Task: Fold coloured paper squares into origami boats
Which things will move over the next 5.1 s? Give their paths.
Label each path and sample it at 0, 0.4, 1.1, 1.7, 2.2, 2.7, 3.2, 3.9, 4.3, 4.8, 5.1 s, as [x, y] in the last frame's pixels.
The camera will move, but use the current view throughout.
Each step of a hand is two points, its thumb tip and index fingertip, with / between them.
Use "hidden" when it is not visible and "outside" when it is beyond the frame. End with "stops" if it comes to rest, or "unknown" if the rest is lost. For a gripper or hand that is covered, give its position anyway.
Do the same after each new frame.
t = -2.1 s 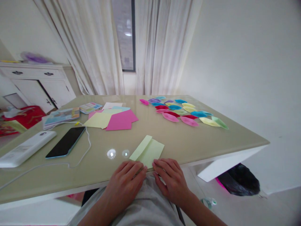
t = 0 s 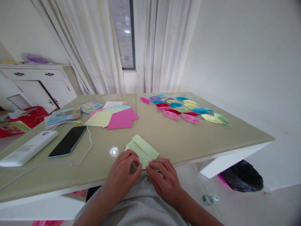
left hand: [139, 165]/[139, 167] [139, 165]/[141, 165] [134, 177]/[142, 167] [131, 178]/[143, 168] [137, 178]/[145, 169] [126, 170]/[130, 167] [135, 178]/[144, 170] [134, 178]/[145, 171] [135, 178]/[145, 171] [138, 177]/[144, 173] [140, 176]/[145, 173]
right hand: [152, 172]/[146, 169] [152, 176]/[147, 171] [153, 177]/[146, 169] [154, 178]/[146, 169] [151, 164]/[150, 155] [154, 165]/[151, 160] [152, 169]/[149, 168] [148, 162]/[150, 162] [148, 166]/[150, 165] [149, 169]/[149, 168] [150, 164]/[151, 164]

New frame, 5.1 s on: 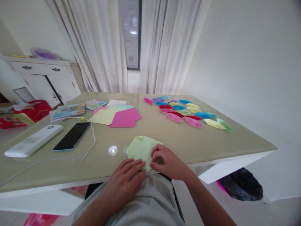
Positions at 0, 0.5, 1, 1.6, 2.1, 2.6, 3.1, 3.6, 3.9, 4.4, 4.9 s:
left hand: [142, 176]/[147, 173] [142, 178]/[148, 173] [142, 178]/[148, 174] [142, 177]/[148, 173] [145, 173]/[150, 168] [147, 174]/[150, 168] [143, 175]/[146, 171] [139, 172]/[144, 169] [136, 170]/[144, 161] [142, 171]/[148, 163] [140, 164]/[141, 166]
right hand: [151, 165]/[153, 165] [152, 164]/[154, 164] [151, 164]/[154, 164] [152, 164]/[154, 164] [152, 164]/[154, 164] [155, 172]/[151, 168] [157, 171]/[154, 168] [156, 172]/[152, 170] [145, 175]/[141, 169] [149, 176]/[147, 166] [149, 176]/[147, 171]

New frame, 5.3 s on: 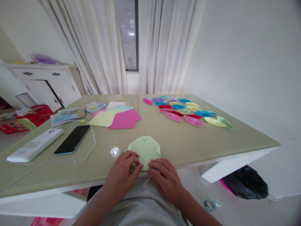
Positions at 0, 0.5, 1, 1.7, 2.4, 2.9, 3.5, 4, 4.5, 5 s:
light green origami paper: [144, 153] [144, 153] [143, 152] [144, 154] [142, 157] [142, 154] [142, 155] [143, 156] [149, 160] [148, 161]
left hand: [139, 164]/[139, 167] [139, 164]/[139, 166] [141, 176]/[147, 169] [133, 178]/[140, 173] [129, 171]/[131, 167] [135, 148]/[133, 151] [136, 154]/[134, 151] [140, 153]/[137, 148] [138, 154]/[137, 154] [136, 153]/[137, 155]
right hand: [152, 173]/[147, 173] [151, 173]/[147, 172] [150, 175]/[147, 174] [151, 174]/[148, 175] [159, 167]/[156, 167] [153, 148]/[153, 148] [150, 152]/[152, 147] [150, 150]/[151, 146] [161, 151]/[164, 161] [162, 152]/[160, 161]

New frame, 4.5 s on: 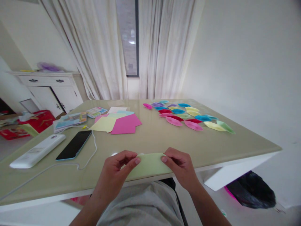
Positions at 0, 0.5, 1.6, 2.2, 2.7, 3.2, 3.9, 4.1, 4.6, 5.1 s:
light green origami paper: [150, 165] [149, 166] [156, 163] [148, 162] [150, 160] [151, 154] [150, 153] [151, 153] [146, 156] [145, 156]
left hand: [139, 159]/[138, 159] [137, 158]/[138, 160] [145, 167]/[144, 178] [144, 168]/[143, 178] [143, 173]/[143, 175] [137, 172]/[134, 151] [136, 167]/[142, 162] [138, 169]/[142, 158] [139, 173]/[142, 167] [136, 181]/[142, 173]
right hand: [162, 156]/[164, 166] [163, 157]/[160, 166] [148, 166]/[136, 163] [175, 148]/[159, 157] [163, 151]/[162, 167] [163, 148]/[161, 157] [148, 174]/[149, 158] [148, 167]/[144, 165] [144, 168]/[146, 169] [144, 165]/[145, 165]

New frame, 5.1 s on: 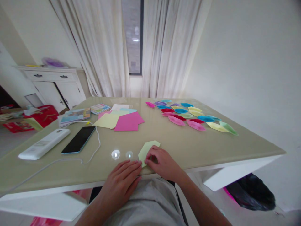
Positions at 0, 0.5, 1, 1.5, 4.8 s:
right hand: [147, 162]/[147, 162] [148, 162]/[147, 161] [148, 161]/[148, 161] [149, 161]/[148, 160] [153, 155]/[152, 152]

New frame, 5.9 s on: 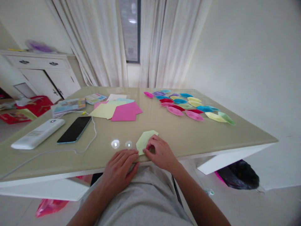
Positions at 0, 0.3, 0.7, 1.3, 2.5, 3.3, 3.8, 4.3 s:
light green origami paper: [147, 143] [147, 143] [147, 142] [146, 142] [132, 150] stops
left hand: [136, 161]/[140, 156] [137, 162]/[140, 158] [137, 162]/[140, 158] [138, 162]/[142, 156] [138, 160]/[141, 159] [137, 159]/[137, 161] stops
right hand: [146, 150]/[147, 150] [145, 150]/[147, 150] [145, 149]/[147, 149] [143, 163]/[144, 151] [148, 164]/[146, 157] [146, 166]/[142, 159] [146, 162]/[143, 161] [148, 163]/[142, 160]

